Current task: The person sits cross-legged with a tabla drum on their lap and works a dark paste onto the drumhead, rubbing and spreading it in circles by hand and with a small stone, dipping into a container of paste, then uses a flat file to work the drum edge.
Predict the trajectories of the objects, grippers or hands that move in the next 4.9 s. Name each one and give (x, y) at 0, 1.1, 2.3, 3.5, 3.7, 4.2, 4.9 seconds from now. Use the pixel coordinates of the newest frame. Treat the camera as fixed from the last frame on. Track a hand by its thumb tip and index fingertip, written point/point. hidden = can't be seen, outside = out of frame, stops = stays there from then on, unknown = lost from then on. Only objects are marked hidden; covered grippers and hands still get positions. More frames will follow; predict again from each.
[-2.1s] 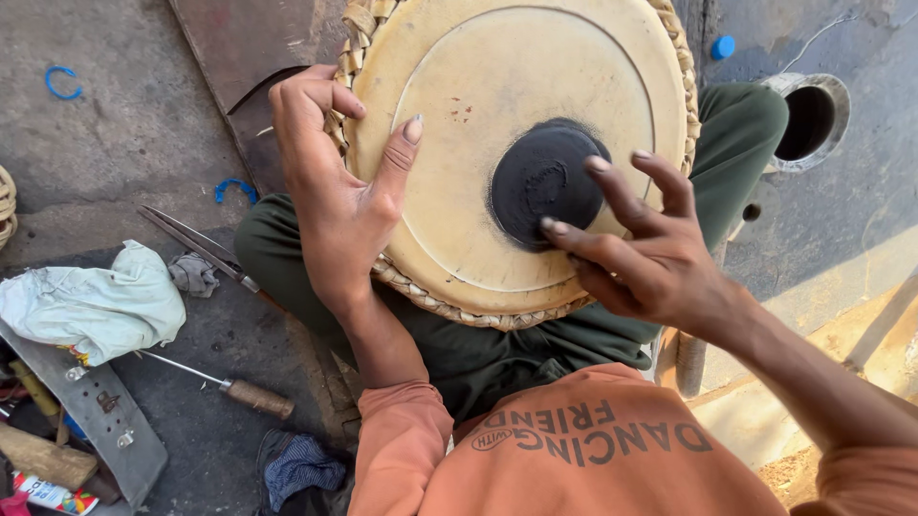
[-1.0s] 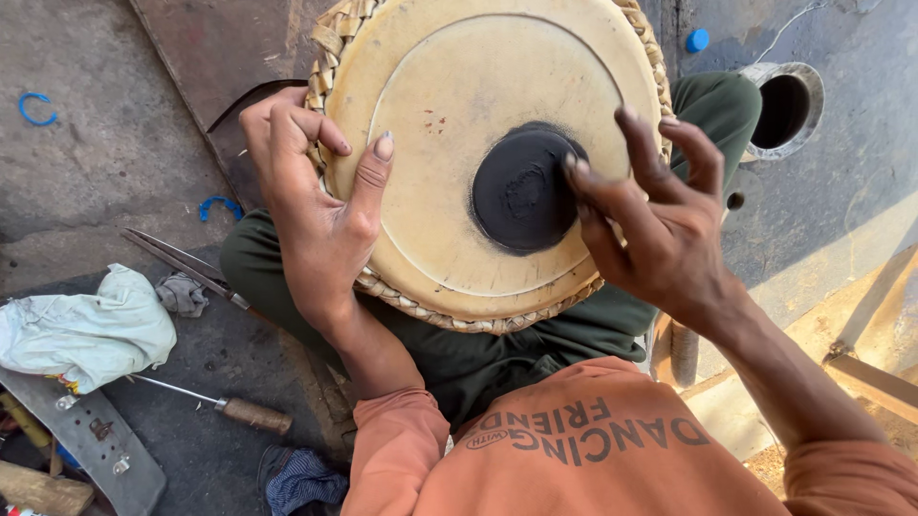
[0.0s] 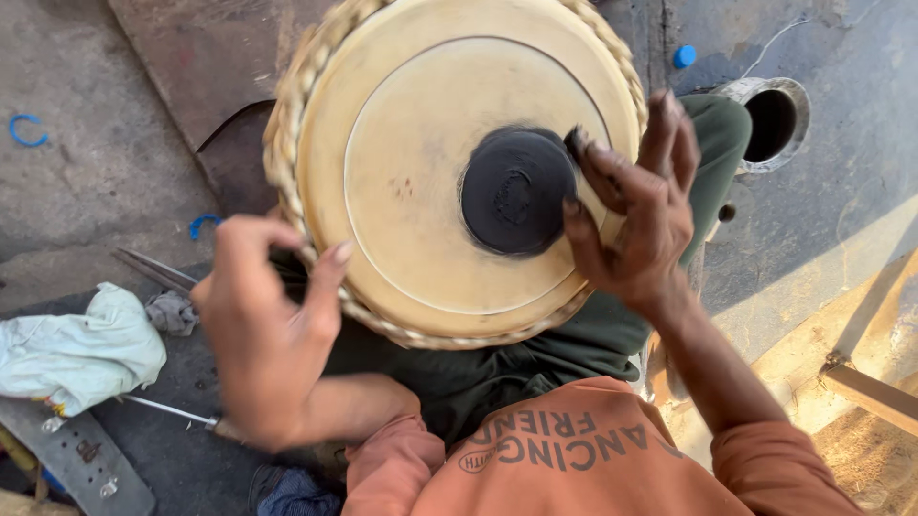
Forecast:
left hand: (332, 228)/(273, 223) (387, 114)/(320, 33) (384, 131)/(314, 58) (384, 134)/(313, 58) (385, 134)/(313, 57) (380, 132)/(309, 58) (376, 134)/(305, 62)
right hand: (577, 190)/(601, 149) (560, 215)/(533, 186) (555, 187)/(531, 176) (540, 229)/(515, 217) (547, 194)/(524, 161) (537, 217)/(513, 204) (525, 208)/(496, 187)

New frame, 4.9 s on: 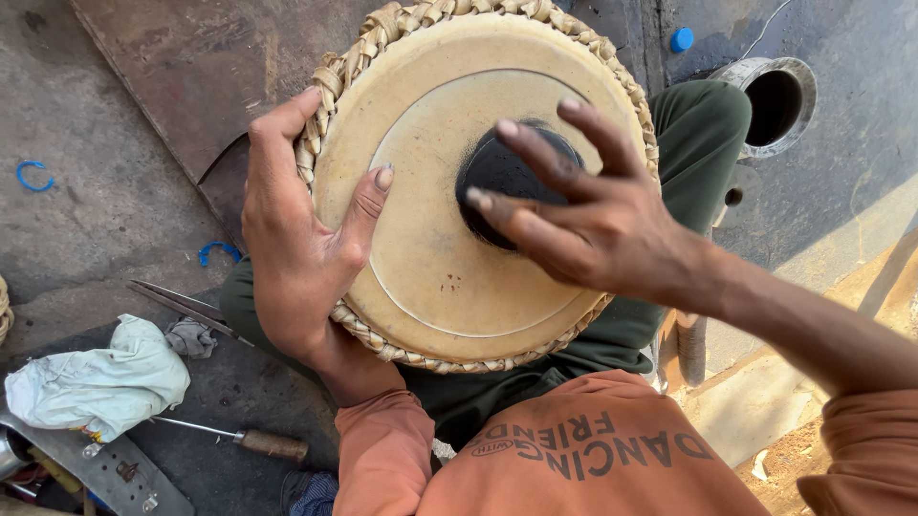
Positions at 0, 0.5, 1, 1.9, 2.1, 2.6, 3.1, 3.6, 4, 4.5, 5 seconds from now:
left hand: (382, 166)/(311, 108) (381, 165)/(312, 109) (371, 184)/(298, 124) (389, 157)/(306, 85) (377, 146)/(309, 81) (374, 148)/(308, 83) (369, 148)/(302, 105) (369, 149)/(308, 124) (373, 149)/(317, 128) (374, 150)/(303, 142) (371, 151)/(301, 135)
right hand: (530, 222)/(500, 205) (546, 240)/(519, 227) (570, 208)/(559, 178) (532, 189)/(515, 165) (518, 225)/(488, 211) (525, 177)/(490, 161) (522, 205)/(505, 200) (512, 215)/(509, 221) (535, 167)/(508, 155) (514, 180)/(497, 170) (514, 219)/(500, 220)

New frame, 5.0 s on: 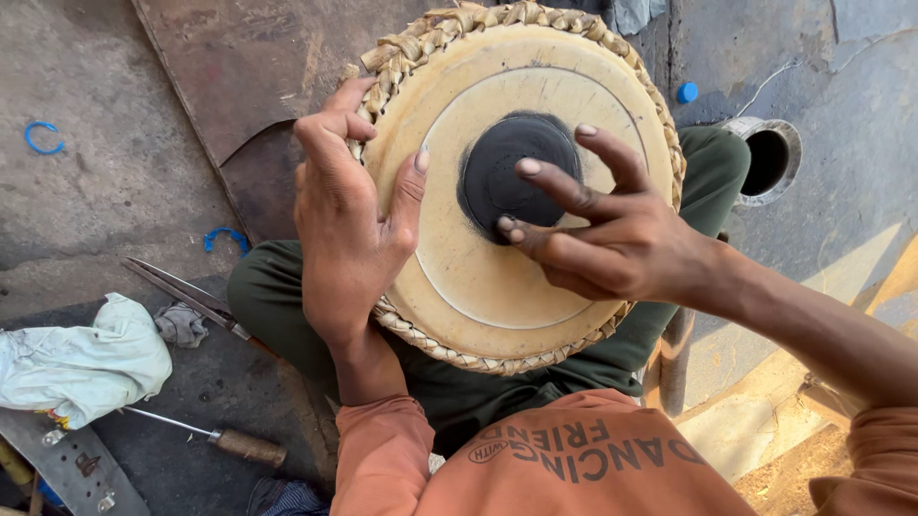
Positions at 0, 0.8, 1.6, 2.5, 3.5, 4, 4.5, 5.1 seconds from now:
tabla drum with braided rim: (512, 188) (514, 190) (516, 190) (529, 194) stops
left hand: (418, 153)/(358, 130) (421, 153)/(369, 150) (422, 158)/(358, 90) (397, 158)/(329, 102) (427, 147)/(375, 81) (426, 149)/(377, 83) (416, 151)/(369, 82) (423, 147)/(376, 85)
right hand: (542, 233)/(529, 232) (539, 223)/(512, 211) (527, 221)/(502, 204) (580, 256)/(560, 249) (551, 255)/(520, 251) (558, 214)/(541, 201) (536, 264)/(516, 257) (546, 264)/(530, 259)

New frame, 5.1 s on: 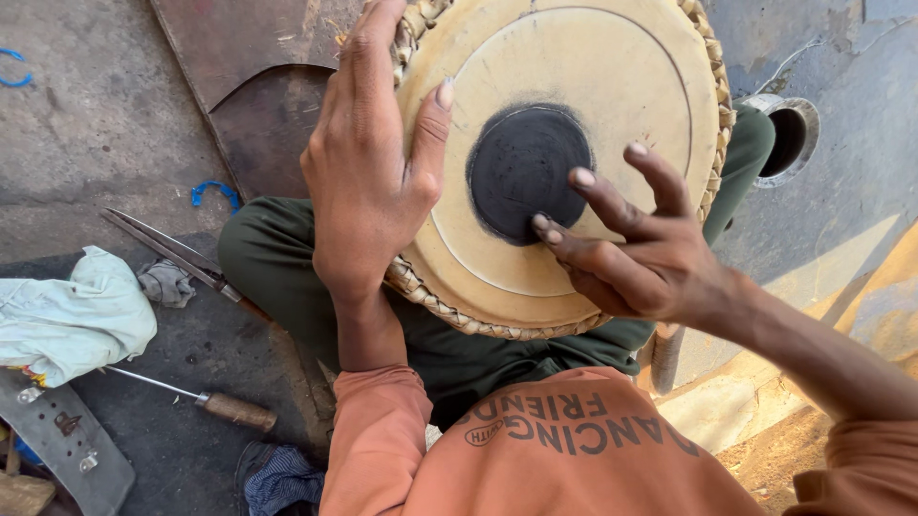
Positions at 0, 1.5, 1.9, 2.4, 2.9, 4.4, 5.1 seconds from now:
left hand: (440, 93)/(394, 14) (470, 112)/(398, 28) (476, 100)/(406, 30) (467, 97)/(402, 30) (467, 98)/(399, 35) (473, 97)/(401, 29) (465, 97)/(407, 35)
right hand: (562, 229)/(547, 223) (556, 236)/(534, 215) (573, 260)/(541, 237) (589, 245)/(553, 212) (581, 254)/(561, 247) (581, 276)/(551, 264) (586, 242)/(563, 223)

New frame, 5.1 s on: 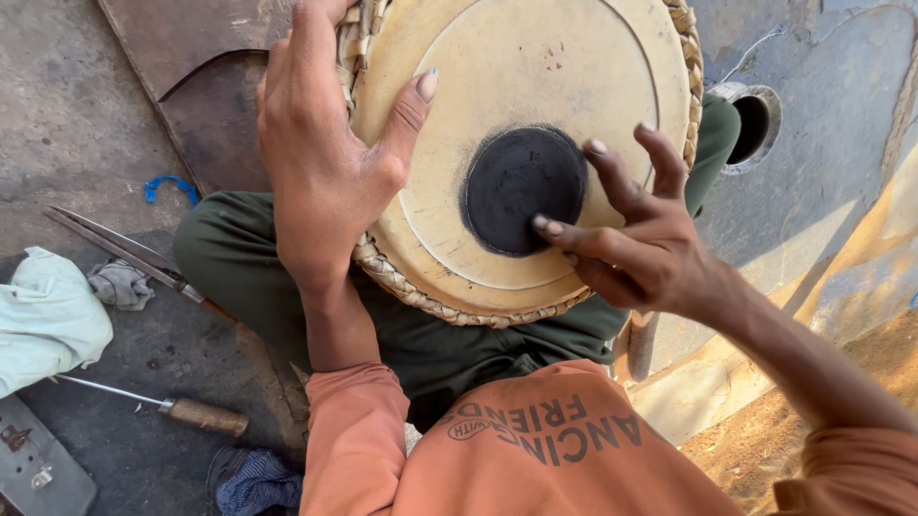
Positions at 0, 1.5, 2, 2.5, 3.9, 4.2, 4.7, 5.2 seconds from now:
left hand: (423, 81)/(358, 14) (426, 76)/(361, 11) (422, 75)/outside (396, 107)/(322, 23) (457, 130)/(371, 71) (452, 124)/(364, 78) (446, 122)/(366, 79) (453, 112)/(365, 72)
right hand: (554, 229)/(531, 211) (558, 228)/(545, 206) (525, 215)/(514, 196) (602, 203)/(646, 163) (596, 197)/(581, 169) (592, 240)/(571, 223) (575, 212)/(552, 196) (587, 223)/(578, 209)

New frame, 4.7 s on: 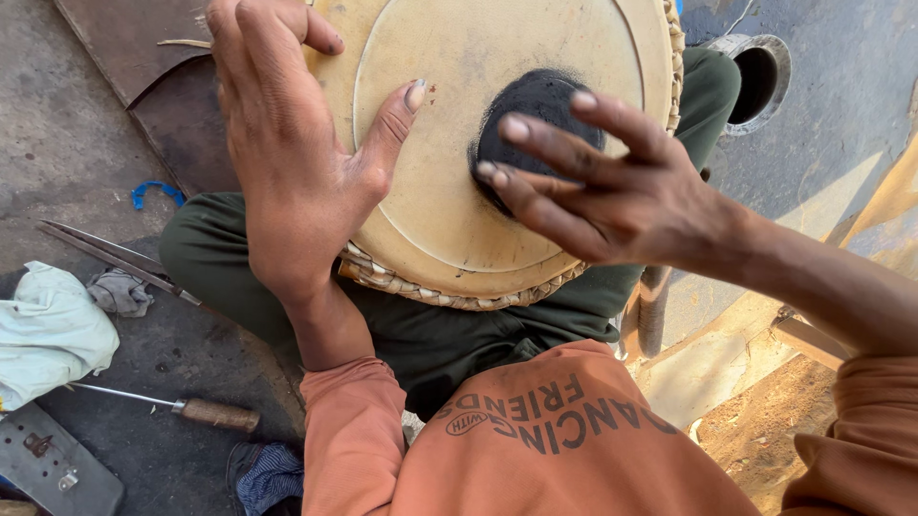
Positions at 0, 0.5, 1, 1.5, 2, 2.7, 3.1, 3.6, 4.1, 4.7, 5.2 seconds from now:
tabla drum with braided rim: (488, 109) (485, 107) (489, 98) (494, 110) (498, 109) (493, 105) (490, 103) (465, 125) (454, 145) (453, 125) (459, 78)
left hand: (404, 98)/(309, 59) (410, 87)/(306, 51) (407, 90)/(326, 63) (394, 65)/(308, 78) (393, 63)/(326, 74) (382, 56)/(316, 64) (376, 40)/(315, 38) outside (422, 63)/outside (404, 63)/outside (187, 44)/(160, 3)
right hand: (555, 183)/(527, 168) (568, 194)/(557, 179) (553, 159)/(545, 139) (566, 192)/(547, 182) (567, 167)/(565, 162) (555, 199)/(540, 189) (599, 156)/(598, 134) (557, 293)/(555, 222) (563, 321)/(547, 257) (537, 200)/(603, 135) (520, 167)/(589, 94)

